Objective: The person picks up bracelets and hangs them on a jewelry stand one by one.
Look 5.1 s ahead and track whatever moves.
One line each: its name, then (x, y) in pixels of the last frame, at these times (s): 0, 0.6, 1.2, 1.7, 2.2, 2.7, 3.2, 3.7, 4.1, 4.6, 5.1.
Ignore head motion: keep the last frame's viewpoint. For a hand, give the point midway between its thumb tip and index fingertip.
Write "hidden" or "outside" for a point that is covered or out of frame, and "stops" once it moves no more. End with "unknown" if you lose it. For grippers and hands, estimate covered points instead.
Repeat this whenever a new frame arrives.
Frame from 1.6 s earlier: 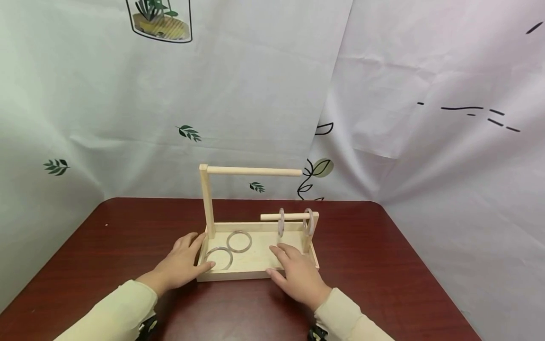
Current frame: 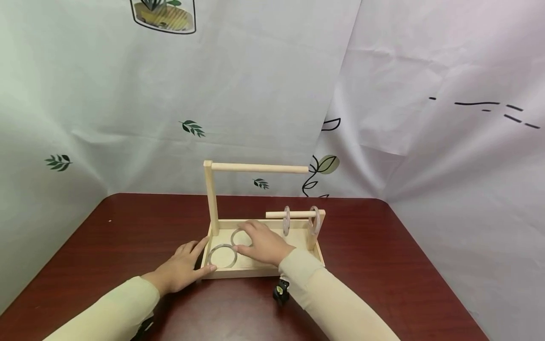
translucent pale pink bangle: (243, 239) (243, 239) (242, 240) (243, 241) (245, 246) (246, 247) (248, 244) (245, 243) (240, 240) (235, 237) (232, 234)
right hand: (230, 239) (229, 246) (231, 244) (232, 245) (235, 249) (240, 254) (241, 250) (239, 245) (232, 244) (226, 239) (221, 237)

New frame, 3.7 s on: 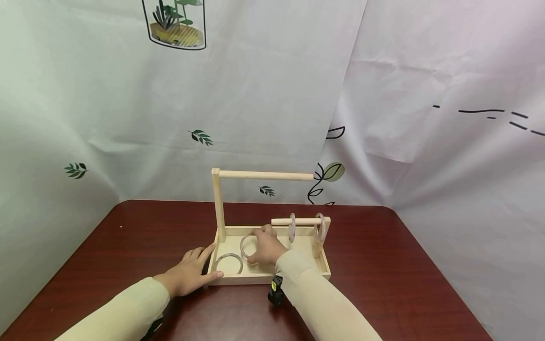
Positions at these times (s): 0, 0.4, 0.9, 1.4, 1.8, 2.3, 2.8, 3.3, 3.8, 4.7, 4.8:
translucent pale pink bangle: (251, 248) (246, 245) (242, 242) (238, 239) (250, 230) (271, 211) (287, 200) (308, 185) (314, 179) (308, 177) (307, 177)
right hand: (245, 251) (239, 249) (232, 244) (228, 242) (240, 231) (262, 211) (279, 200) (300, 184) (307, 177) (303, 175) (302, 175)

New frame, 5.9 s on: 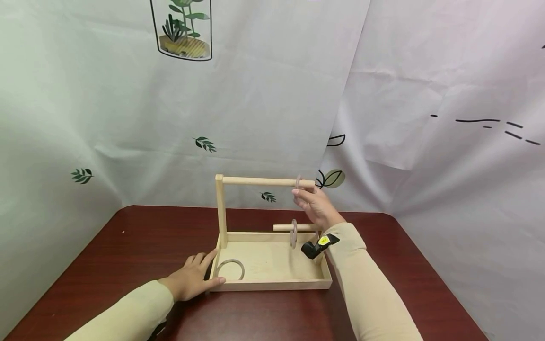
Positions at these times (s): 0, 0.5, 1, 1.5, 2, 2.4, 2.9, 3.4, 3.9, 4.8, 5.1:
translucent pale pink bangle: (297, 189) (290, 189) (281, 189) (270, 190) (259, 189) (249, 188) (244, 189) stops
right hand: (291, 187) (284, 187) (275, 189) (262, 189) (250, 188) (242, 188) (234, 188) (234, 189) (235, 187) (236, 192) (238, 199)

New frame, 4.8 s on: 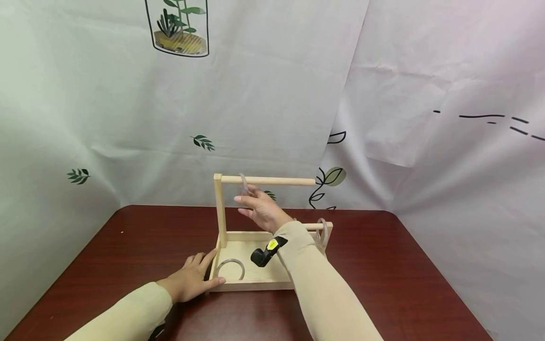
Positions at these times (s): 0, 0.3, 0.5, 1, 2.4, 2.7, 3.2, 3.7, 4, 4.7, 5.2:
right hand: (235, 191) (237, 198) (237, 203) (232, 223) (225, 267) (223, 268) (221, 270) (223, 269) (225, 269) (226, 272) (227, 273)

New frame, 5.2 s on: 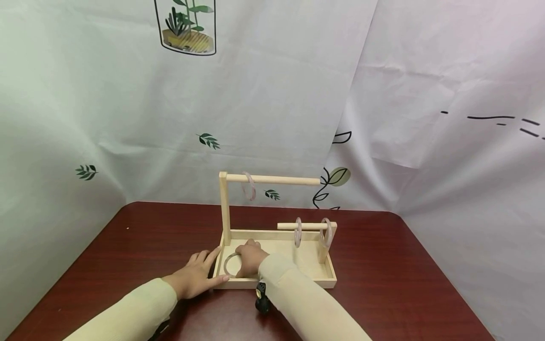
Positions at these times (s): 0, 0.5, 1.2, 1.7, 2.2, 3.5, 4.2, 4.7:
translucent pale pink bangle: (237, 265) (238, 262) (239, 252) (237, 247) (242, 237) (284, 205) (314, 190) (321, 188)
right hand: (231, 271) (232, 267) (230, 257) (228, 252) (232, 241) (277, 205) (309, 189) (316, 185)

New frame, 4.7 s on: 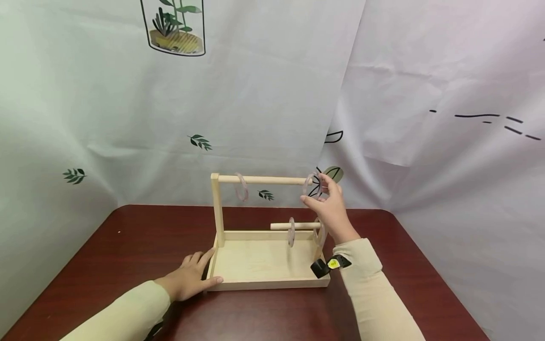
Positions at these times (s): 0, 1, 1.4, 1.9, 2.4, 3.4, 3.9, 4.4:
translucent pale pink bangle: (313, 188) (304, 185) (297, 186) (288, 187) (282, 187) (273, 187) stops
right hand: (308, 185) (298, 183) (291, 186) (282, 187) (277, 186) (267, 187) stops

